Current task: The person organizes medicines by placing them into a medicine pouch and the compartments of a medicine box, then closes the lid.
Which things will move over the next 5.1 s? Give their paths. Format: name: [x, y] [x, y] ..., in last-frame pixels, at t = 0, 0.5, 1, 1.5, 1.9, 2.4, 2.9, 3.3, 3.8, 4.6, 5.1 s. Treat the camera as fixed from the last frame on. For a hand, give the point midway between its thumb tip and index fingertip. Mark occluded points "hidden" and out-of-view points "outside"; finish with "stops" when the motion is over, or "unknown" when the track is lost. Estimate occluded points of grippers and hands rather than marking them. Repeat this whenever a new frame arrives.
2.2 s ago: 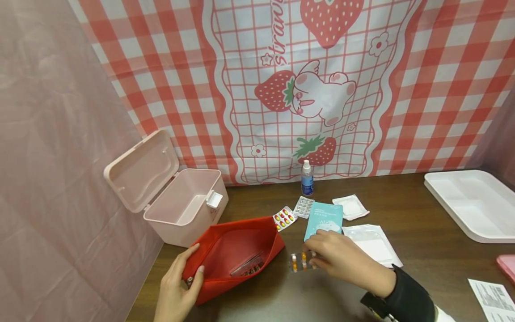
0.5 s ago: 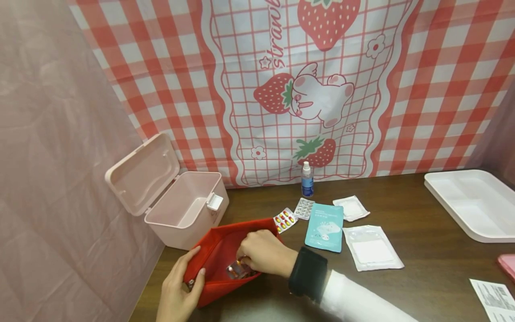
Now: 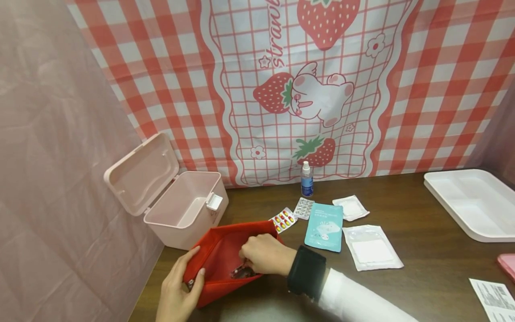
large white gauze packet: [373, 247] [373, 247] [373, 247] [373, 247] [373, 247] [367, 247] [367, 248] [368, 250] [369, 254] [354, 246] [335, 238]
right hand: [253, 262] [254, 263] [265, 256] [296, 244] [327, 239] [360, 243] [366, 242] [366, 243] [363, 242] [356, 227] [339, 234]

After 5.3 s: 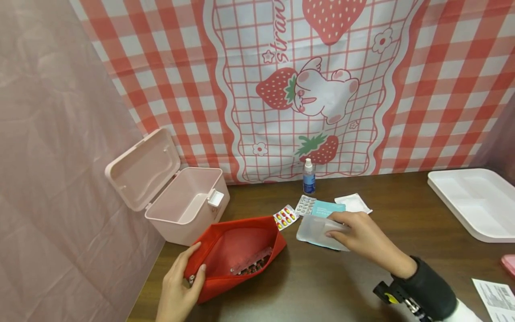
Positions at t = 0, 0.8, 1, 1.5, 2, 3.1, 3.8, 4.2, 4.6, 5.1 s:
large white gauze packet: [323, 233] [254, 239] [240, 245] [239, 256] [239, 258] [234, 254] [236, 251] [242, 247] stops
teal sachet: [327, 210] [327, 210] [327, 210] [327, 210] [327, 210] [327, 210] [327, 210] [327, 210] [327, 210] [324, 225]
right hand: [329, 231] [267, 234] [254, 240] [249, 247] [254, 249] [253, 247] [246, 237] [266, 234] [297, 225] [321, 224]

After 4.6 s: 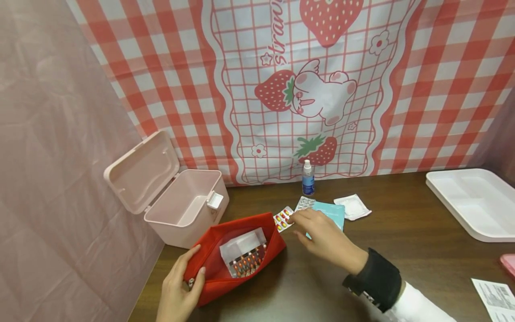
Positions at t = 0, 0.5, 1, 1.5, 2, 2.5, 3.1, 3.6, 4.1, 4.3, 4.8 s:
teal sachet: [330, 216] [323, 225] [324, 226] [325, 225] [322, 223] [321, 221] [321, 216] [321, 209] [312, 195] [300, 196] [263, 211]
right hand: [297, 227] [320, 225] [331, 227] [330, 227] [330, 227] [334, 221] [338, 224] [339, 214] [333, 207] [324, 208] [294, 217]

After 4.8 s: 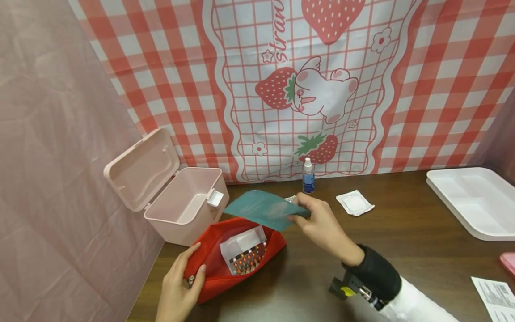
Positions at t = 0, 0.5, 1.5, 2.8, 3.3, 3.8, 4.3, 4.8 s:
teal sachet: [264, 209] [238, 236] [235, 250] [237, 254] [237, 251] stops
right hand: [295, 215] [271, 226] [264, 235] [264, 236] [267, 233] [282, 221] [299, 221] [295, 218]

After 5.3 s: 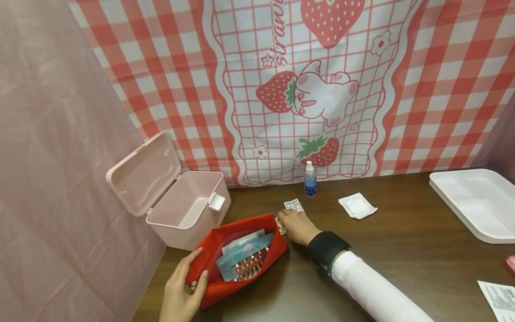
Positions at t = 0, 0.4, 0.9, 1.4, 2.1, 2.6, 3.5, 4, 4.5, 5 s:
blister pack of red and yellow capsules: [281, 225] [281, 226] [282, 224] [284, 224] [288, 206] [282, 197] [239, 243] [240, 262] [244, 268] [246, 267]
right hand: [288, 224] [288, 223] [292, 224] [294, 216] [301, 205] [296, 199] [255, 236] [252, 252] [260, 258] [264, 255]

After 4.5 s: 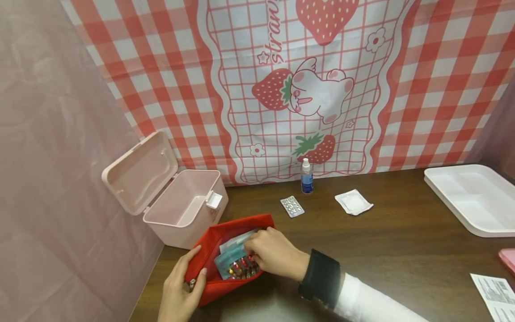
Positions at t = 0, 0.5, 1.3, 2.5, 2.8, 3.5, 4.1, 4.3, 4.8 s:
right hand: [258, 255] [261, 253] [258, 246] [290, 217] [295, 214] [292, 209] [291, 211] [293, 211] [299, 209]

